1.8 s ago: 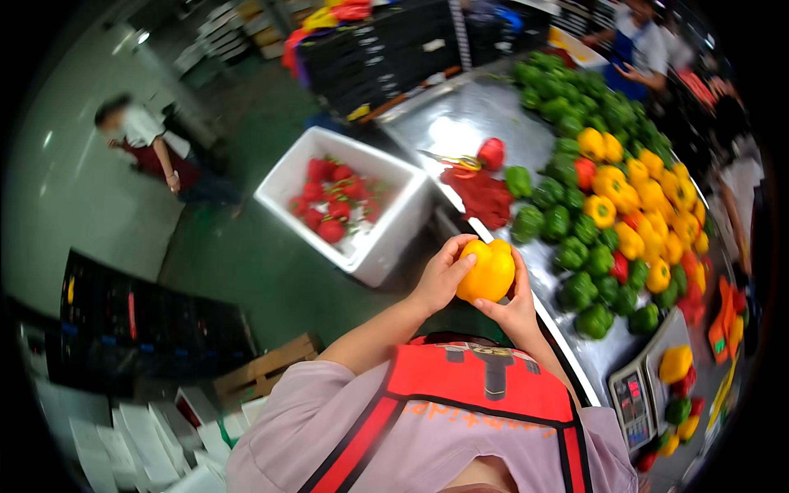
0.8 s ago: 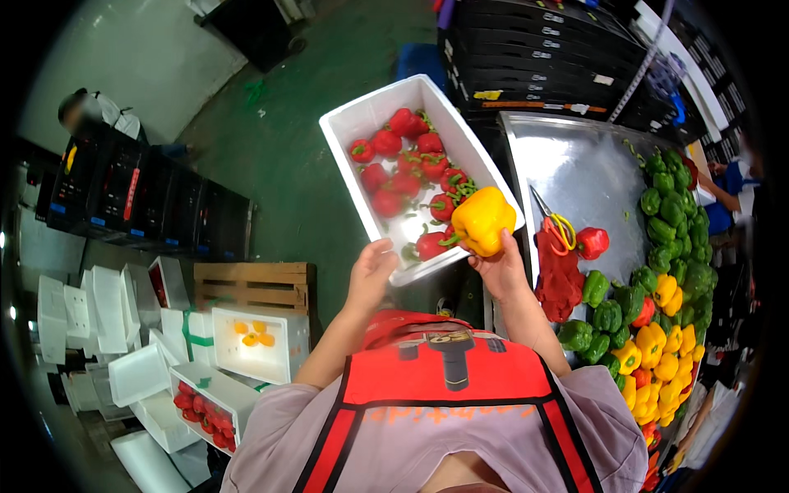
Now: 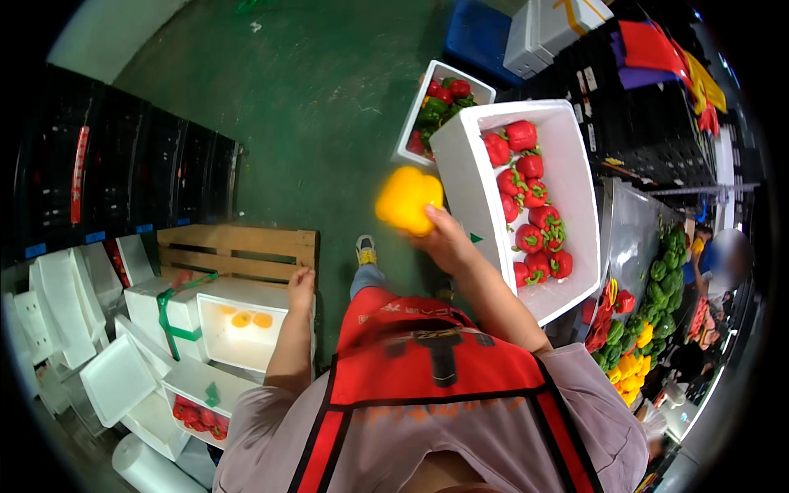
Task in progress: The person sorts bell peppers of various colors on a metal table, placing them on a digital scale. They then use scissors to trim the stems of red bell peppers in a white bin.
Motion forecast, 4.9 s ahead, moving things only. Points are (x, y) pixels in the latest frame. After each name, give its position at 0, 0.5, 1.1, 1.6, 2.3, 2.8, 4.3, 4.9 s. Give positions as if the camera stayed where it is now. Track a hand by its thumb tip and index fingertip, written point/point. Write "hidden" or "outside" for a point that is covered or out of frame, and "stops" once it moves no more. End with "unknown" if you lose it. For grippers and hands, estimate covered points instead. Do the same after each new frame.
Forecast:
yellow bell pepper: (409, 201) (377, 156) (421, 140) (421, 140) hidden hidden hidden hidden
left hand: (311, 270)/(307, 267) (298, 329)/(302, 334) (295, 328)/(295, 327) (274, 242)/(275, 241) (524, 252)/(529, 237) (581, 298)/(594, 288) (566, 303)/(579, 280) (565, 374)/(584, 362)
right hand: (428, 205)/(408, 201) (391, 139)/(371, 151) (421, 137)/(408, 155) (384, 223)/(376, 223) (560, 365)/(554, 353) (536, 406)/(535, 397) (545, 440)/(544, 433) (540, 419)/(559, 417)

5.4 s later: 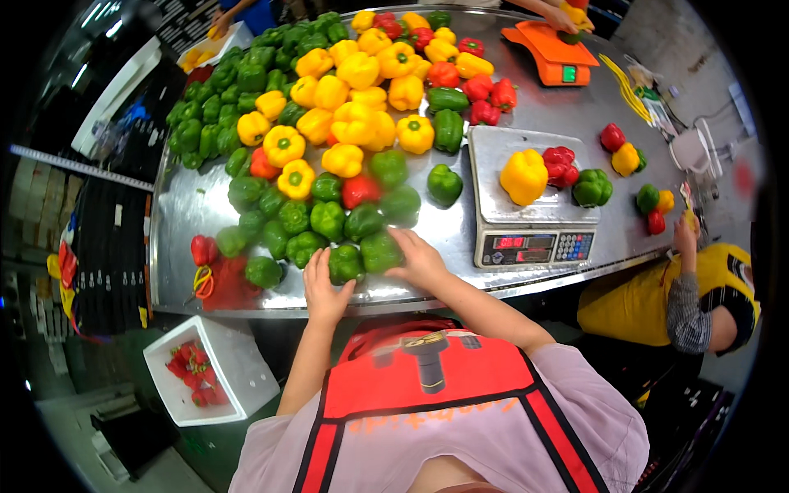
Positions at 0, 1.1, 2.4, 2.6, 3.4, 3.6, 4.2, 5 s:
green bell pepper: (592, 187) (592, 187) (592, 187) (596, 186) (561, 41) (566, 41) (600, 37) (600, 37)
dark red bell pepper: (560, 166) (560, 166) (560, 166) (560, 166) (560, 166) (560, 166) (589, 59) (583, 47)
large yellow bell pepper: (524, 176) (524, 176) (524, 176) (525, 175) (515, 185) (516, 186) (513, 189) (557, 143)
left hand: (351, 283)/(327, 249) (363, 241)/(354, 211) (498, 210)/(481, 169) (516, 200)/(491, 154) (517, 219)/(483, 173) (519, 218)/(484, 171) (519, 218)/(484, 177) (559, 178)/(526, 118)
right hand: (390, 275)/(392, 229) (553, 238)/(558, 229) (579, 211)/(607, 180) (568, 212)/(593, 175) (546, 43)/(564, 36) (551, 45)/(575, 33) (580, 59)/(597, 57) (565, 176)/(549, 122)

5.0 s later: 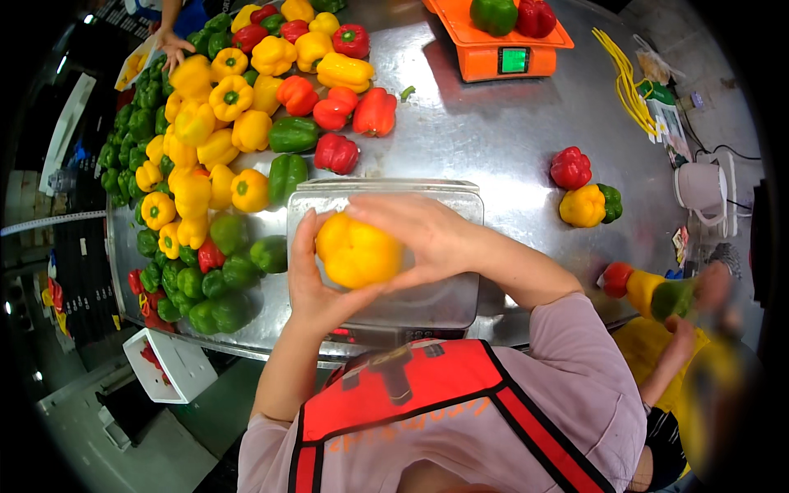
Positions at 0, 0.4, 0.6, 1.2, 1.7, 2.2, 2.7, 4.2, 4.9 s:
large yellow bell pepper: (359, 250) (482, 34) (477, 17) stops
silver digital scale: (385, 271) (385, 271) (385, 271) (385, 271) (388, 263) (395, 259) (400, 256) stops
bright red bell pepper: (375, 112) (375, 112) (375, 112) (375, 112) (375, 112) (375, 112) (375, 112) (306, 347) (316, 280)
left hand: (381, 284)/(312, 211) (332, 264)/(251, 210) (313, 278)/(245, 237) (314, 292)/(270, 257) (301, 280)/(285, 258) (321, 272)/(305, 249) (330, 277)/(300, 248) (307, 363)/(311, 317) (330, 315)/(297, 260)
right hand: (392, 282)/(355, 211) (463, 53)/(514, 21) (460, 32)/(505, 5) (493, 116)/(512, 98) (496, 266)/(490, 256) (508, 265)/(497, 248) (529, 250)/(526, 234) (331, 336)/(321, 328) (481, 391)/(498, 387)

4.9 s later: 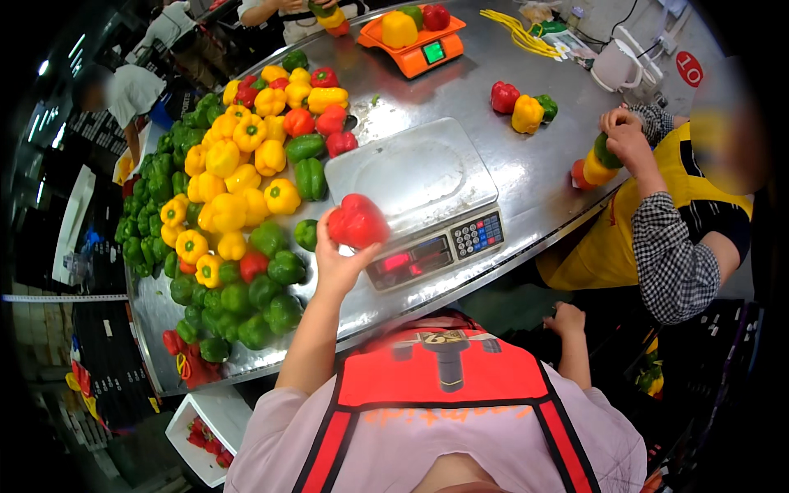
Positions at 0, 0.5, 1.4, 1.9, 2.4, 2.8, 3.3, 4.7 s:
bright red bell pepper: (357, 222) (323, 221) (333, 280) stops
left hand: (379, 244)/(339, 207) (327, 223)/(314, 211) (350, 292)/(315, 274) stops
right hand: (545, 318)/(558, 309) (499, 265)/(501, 249) (426, 305)/(422, 281) (425, 300)/(425, 279) (426, 300)/(422, 280) (480, 311)/(482, 287) (479, 268)/(490, 236) (480, 272)/(479, 263)

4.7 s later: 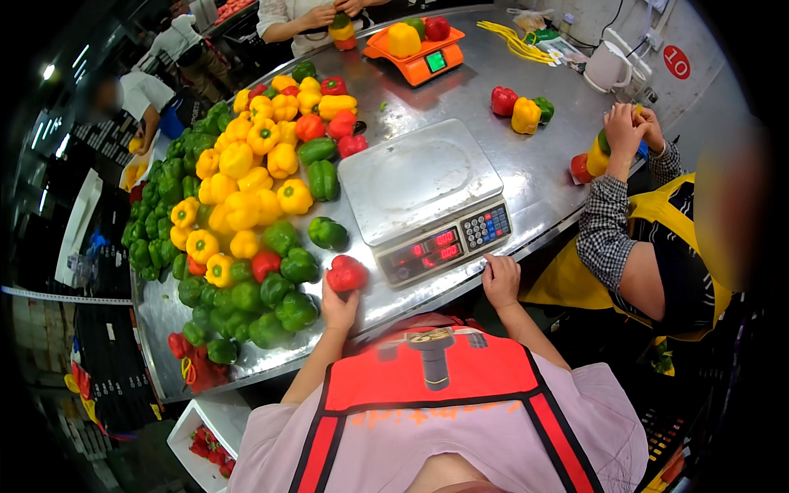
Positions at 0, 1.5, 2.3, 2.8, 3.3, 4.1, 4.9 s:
bright red bell pepper: (346, 275) (412, 178) (412, 178) (439, 159) (434, 158) (426, 156) (426, 156)
glossy green bell pepper: (328, 233) (328, 233) (313, 220) (392, 177) stops
left hand: (357, 291)/(326, 269) (323, 252)/(286, 240) (330, 230)/(285, 214) (405, 199)/(377, 156) (385, 198)/(337, 164) (218, 253)/(184, 248) (189, 269)/(199, 247)
right hand: (490, 266)/(487, 257) (448, 292)/(430, 274) (437, 197)/(437, 151) (442, 181)/(445, 136) (443, 177)/(445, 134) (457, 182)/(468, 142) (412, 204)/(419, 162)

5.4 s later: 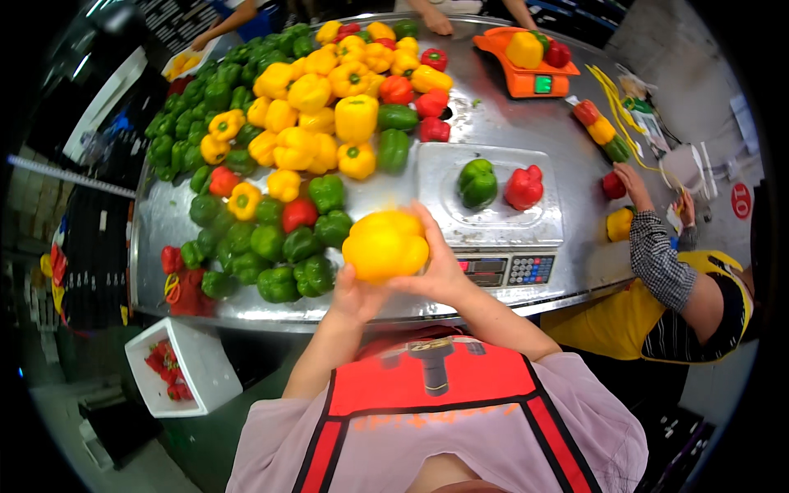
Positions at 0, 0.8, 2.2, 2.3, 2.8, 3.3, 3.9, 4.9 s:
glossy green bell pepper: (477, 184) (474, 177) (371, 276) (371, 276) (385, 270) (539, 227) (521, 216) (522, 222)
round yellow bell pepper: (386, 246) (551, 191) stops
left hand: (346, 264)/(383, 227) (481, 201)/(462, 146) (375, 300)/(337, 272) (377, 299)/(341, 270) (376, 301)/(345, 273) (371, 301)/(342, 272) (368, 301)/(341, 273) (375, 298)/(352, 273)
right hand: (391, 285)/(412, 205) (541, 203)/(571, 168) (391, 248)/(389, 230) (376, 254)/(374, 228) (389, 293)/(384, 245) (530, 243)/(558, 210) (589, 257)/(588, 249) (517, 235)/(542, 204)

